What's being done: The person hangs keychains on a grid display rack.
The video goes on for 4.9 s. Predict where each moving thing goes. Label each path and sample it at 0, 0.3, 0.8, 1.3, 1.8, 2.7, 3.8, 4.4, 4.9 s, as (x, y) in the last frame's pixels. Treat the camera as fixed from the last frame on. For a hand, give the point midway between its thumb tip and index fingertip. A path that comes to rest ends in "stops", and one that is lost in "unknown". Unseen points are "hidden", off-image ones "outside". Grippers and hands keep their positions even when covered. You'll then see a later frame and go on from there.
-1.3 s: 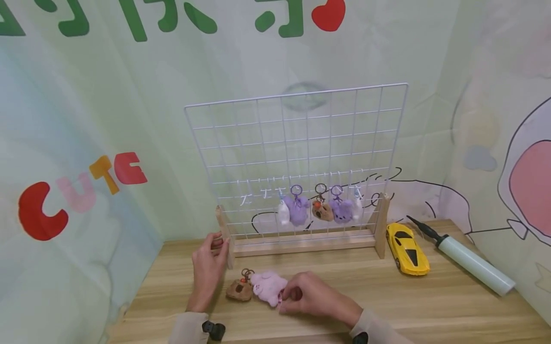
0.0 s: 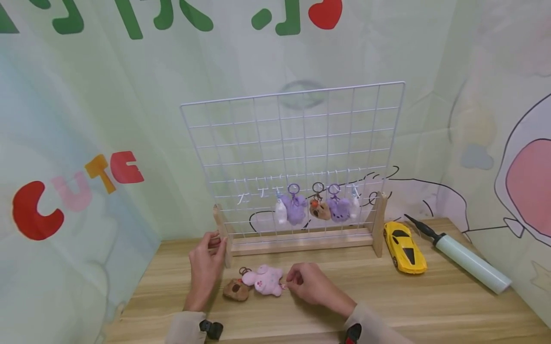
pink plush keychain: (267, 281) (267, 281) (267, 279) (273, 276) (273, 269) (273, 246) (260, 224) (265, 223) (263, 217)
right hand: (277, 283) (275, 285) (277, 280) (278, 269) (274, 256) (260, 226) (251, 200) (253, 199) (276, 209)

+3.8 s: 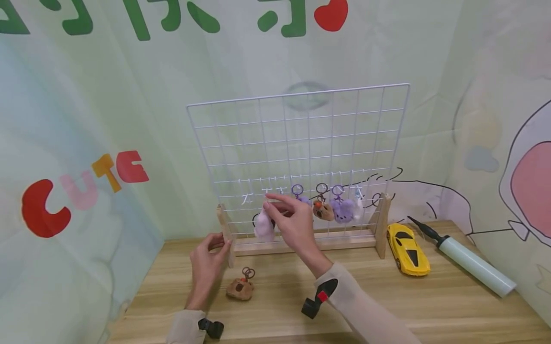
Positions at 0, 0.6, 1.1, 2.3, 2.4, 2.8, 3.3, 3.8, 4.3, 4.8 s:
brown capybara plush keychain: (240, 289) (240, 289) (240, 289) (240, 289) (240, 289) (240, 289) (243, 289) (243, 290) (247, 283) (253, 260)
left hand: (219, 237) (218, 237) (219, 237) (220, 241) (219, 245) (233, 264) (236, 270) (237, 272) (239, 260) (241, 241)
right hand: (255, 200) (258, 199) (280, 210) (374, 220) (372, 220) stops

